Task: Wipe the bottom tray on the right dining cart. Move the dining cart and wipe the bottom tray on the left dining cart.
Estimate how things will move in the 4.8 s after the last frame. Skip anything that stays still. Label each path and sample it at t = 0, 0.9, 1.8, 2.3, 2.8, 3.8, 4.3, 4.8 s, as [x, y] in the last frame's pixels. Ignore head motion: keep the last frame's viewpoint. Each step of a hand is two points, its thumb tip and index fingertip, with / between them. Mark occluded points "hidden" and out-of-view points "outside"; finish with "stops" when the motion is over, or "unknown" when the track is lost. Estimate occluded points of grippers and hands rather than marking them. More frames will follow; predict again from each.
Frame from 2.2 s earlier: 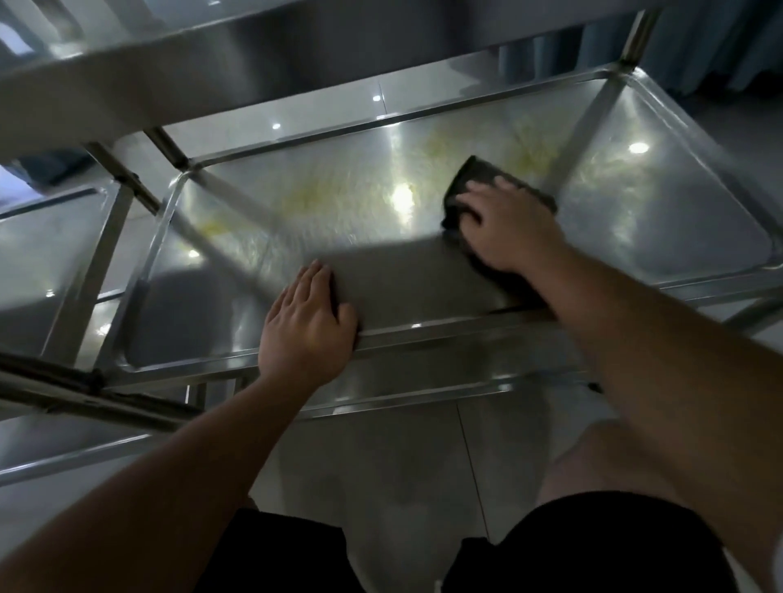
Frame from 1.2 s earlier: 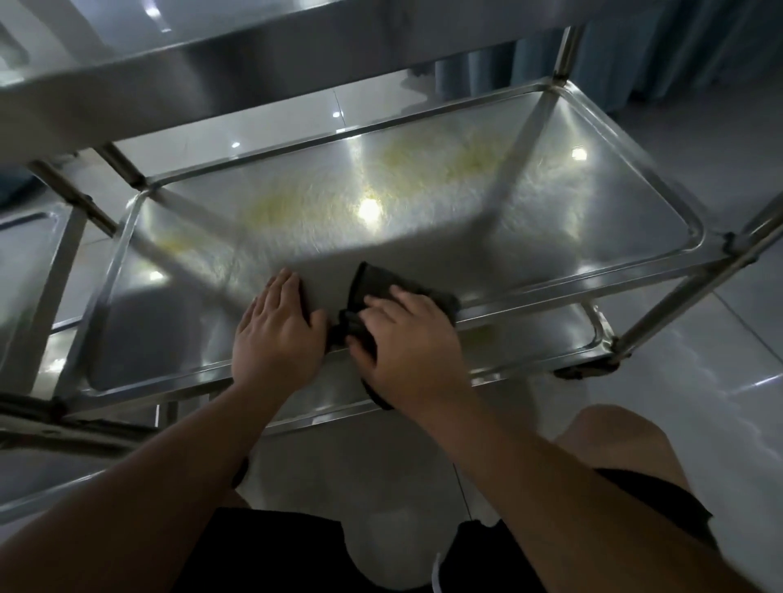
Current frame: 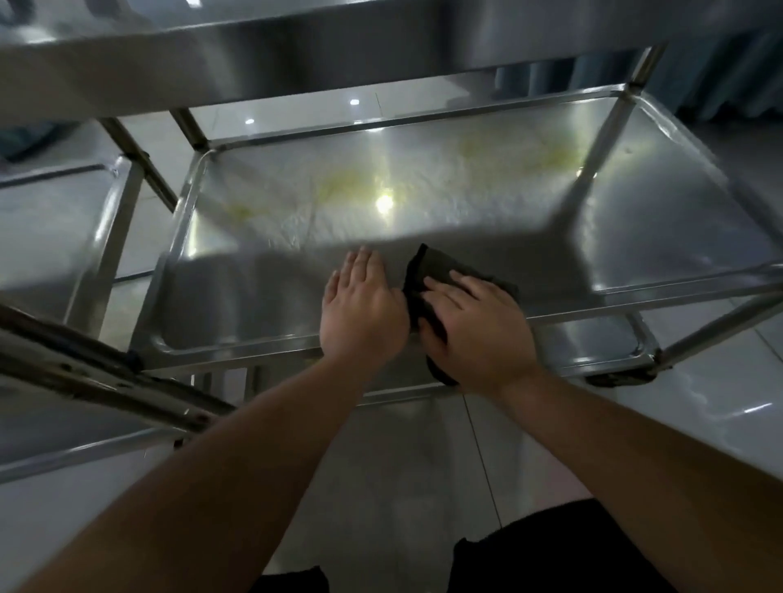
dark cleaning cloth: [450, 306] hidden hidden hidden hidden hidden outside outside
left hand: [388, 284]/[369, 248] outside/[222, 534] unknown
right hand: [424, 315]/[429, 300] outside unknown

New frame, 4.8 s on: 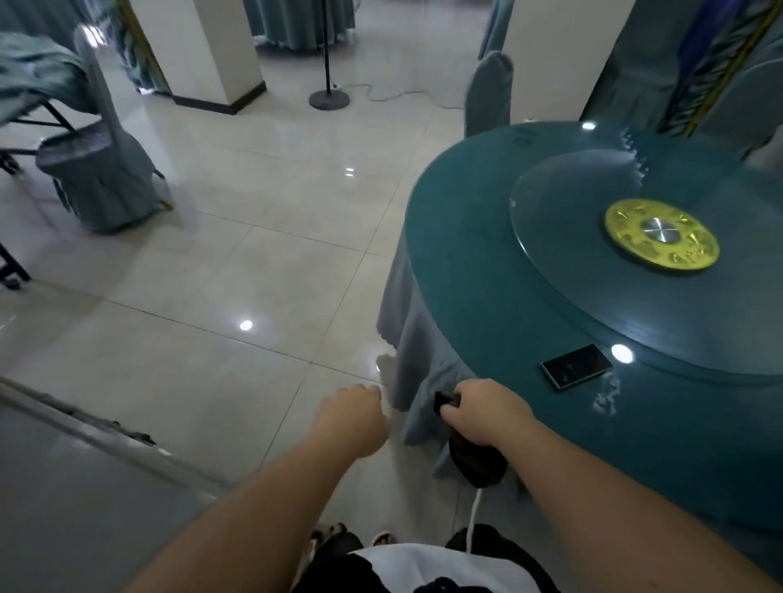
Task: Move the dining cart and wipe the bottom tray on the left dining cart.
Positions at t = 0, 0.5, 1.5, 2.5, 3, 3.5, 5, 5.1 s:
dark cleaning cloth: [473, 450] [411, 293] [160, 279] [204, 326] [267, 356] [268, 421] [227, 519] [263, 530]
left hand: [382, 415]/[373, 399] [318, 326]/[310, 325] [94, 344]/[93, 356] [278, 374]/[285, 390] [322, 386]/[327, 397] [324, 447]/[330, 461] [304, 542]/[312, 539] [304, 542]/[312, 537]
right hand: [445, 405]/[460, 411] [383, 272]/[394, 272] [117, 293]/[132, 285] [201, 357]/[198, 349] [265, 388]/[262, 380] [262, 453]/[260, 441] [245, 519]/[232, 544] [276, 524]/[273, 550]

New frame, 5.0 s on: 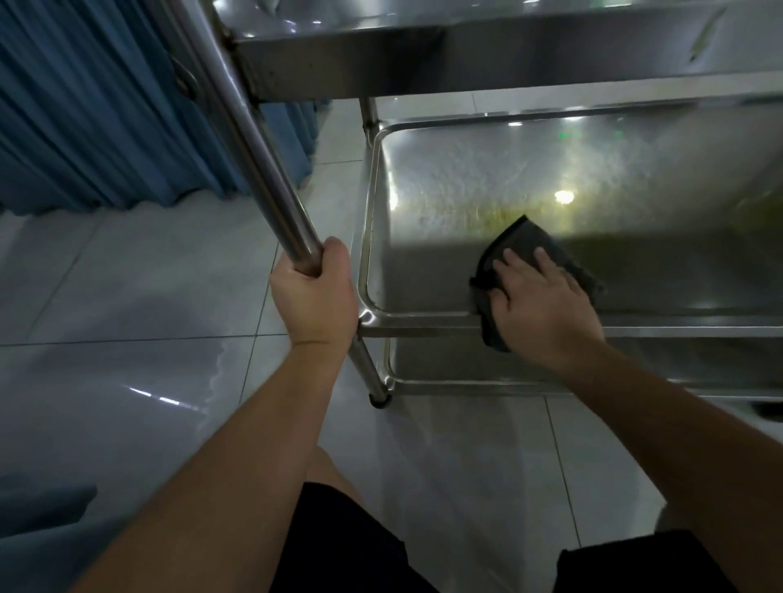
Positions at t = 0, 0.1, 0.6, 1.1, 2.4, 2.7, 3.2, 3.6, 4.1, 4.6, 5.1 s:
dark cleaning cloth: [526, 279] [452, 287] [413, 189] [419, 308] [431, 269] [521, 284] [696, 282] [609, 281] outside outside outside
left hand: [333, 243]/[331, 266] [333, 243]/[330, 267] [330, 248]/[319, 279] [329, 244]/[331, 264] [331, 254]/[333, 273] [331, 253]/[340, 273] [391, 375]/[359, 387] [554, 268]/[537, 258] [582, 262]/[538, 238] [577, 264]/[541, 248] [576, 270]/[542, 251]
right hand: [494, 287]/[493, 261] [433, 299]/[420, 274] [391, 193]/[390, 177] [403, 319]/[389, 292] [406, 280]/[408, 249] [499, 294]/[492, 262] [670, 284]/[673, 251] [560, 294]/[573, 250] [754, 272]/[780, 245] outside [770, 283]/[752, 243]

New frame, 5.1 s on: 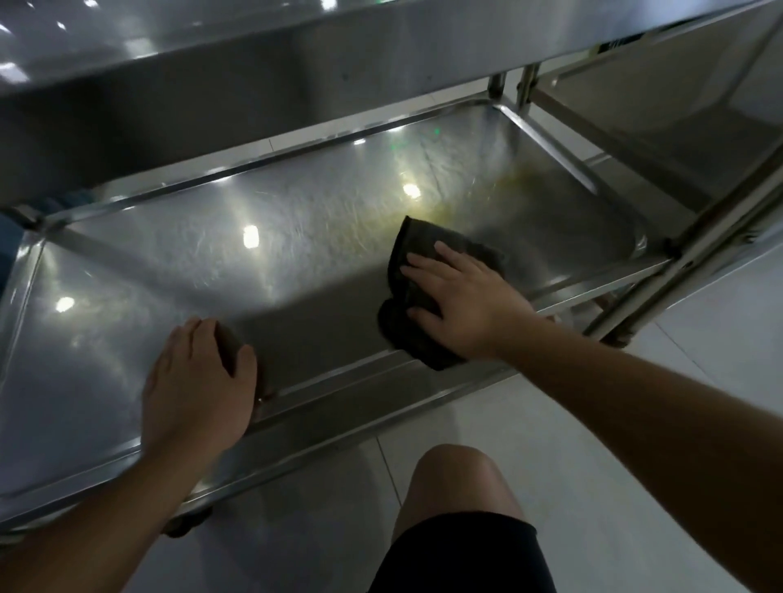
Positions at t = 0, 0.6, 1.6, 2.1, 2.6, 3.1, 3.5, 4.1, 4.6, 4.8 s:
dark cleaning cloth: [434, 287] [497, 206] [365, 306] [450, 166] [356, 275] [247, 251] [470, 209] [312, 282] [544, 178] [573, 211]
left hand: [243, 346]/[217, 329] [242, 349]/[217, 333] [232, 343]/[210, 324] [233, 345]/[206, 318] [234, 344]/[209, 321] [226, 349]/[205, 316] [228, 349]/[205, 316] [233, 351]/[204, 318] stops
right hand: [410, 307]/[407, 264] [469, 205]/[482, 181] [344, 337]/[330, 292] [417, 170]/[437, 155] [329, 298]/[325, 259] [223, 270]/[219, 241] [445, 219]/[455, 191] [289, 307]/[279, 266] [504, 178]/[534, 161] [530, 211]/[558, 186]

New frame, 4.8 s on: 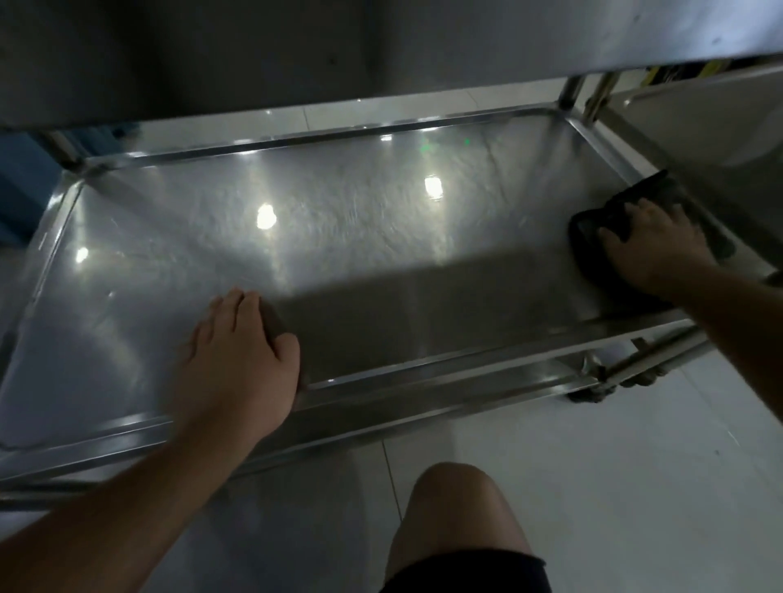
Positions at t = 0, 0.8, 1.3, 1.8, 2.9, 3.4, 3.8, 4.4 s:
dark cleaning cloth: [641, 238] [609, 287] [412, 328] [415, 333] [293, 572] [265, 444] [164, 428] [325, 421]
left hand: [274, 332]/[250, 297] [274, 328]/[242, 290] [276, 331]/[244, 288] [279, 326]/[248, 287] [216, 497]/[223, 442] [192, 526]/[200, 510] [157, 522]/[145, 508] [141, 478]/[132, 487]
right hand: [597, 232]/[626, 211] [566, 274]/[621, 261] [381, 341]/[402, 300] [388, 343]/[405, 317] [255, 569]/[302, 533] [252, 422]/[281, 436] [159, 407]/[179, 405] [300, 438]/[317, 401]

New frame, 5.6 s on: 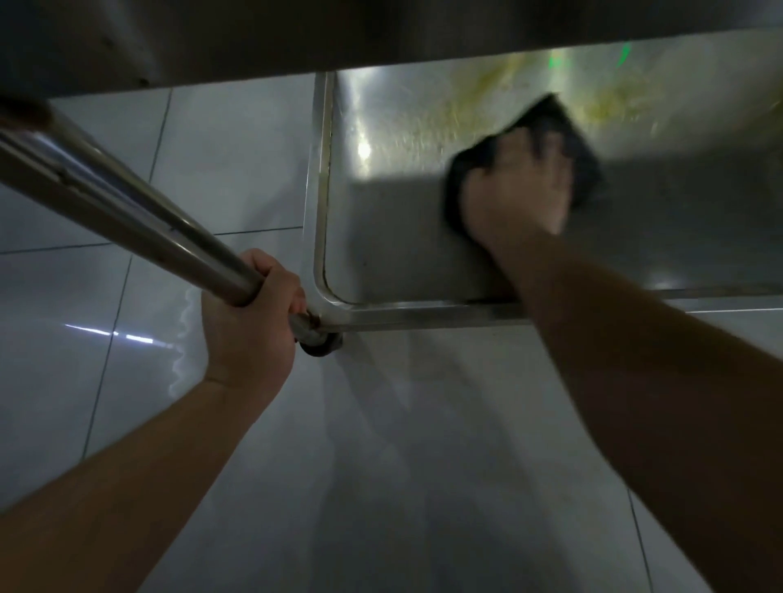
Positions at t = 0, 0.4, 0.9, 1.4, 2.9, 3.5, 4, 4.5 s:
dark cleaning cloth: [524, 174] [388, 178] [353, 249] [439, 242] outside outside [773, 211] outside
left hand: [291, 283]/[286, 294] [296, 285]/[280, 297] [294, 282]/[284, 292] [286, 278]/[279, 288] [606, 281]/[588, 242] [634, 267]/[573, 218] [620, 267]/[567, 219] [617, 270]/[567, 220]
right hand: [484, 174]/[511, 147] [361, 188]/[361, 144] [325, 276]/[309, 231] [401, 251]/[403, 206] outside/[756, 243] outside [751, 226]/[739, 180] outside

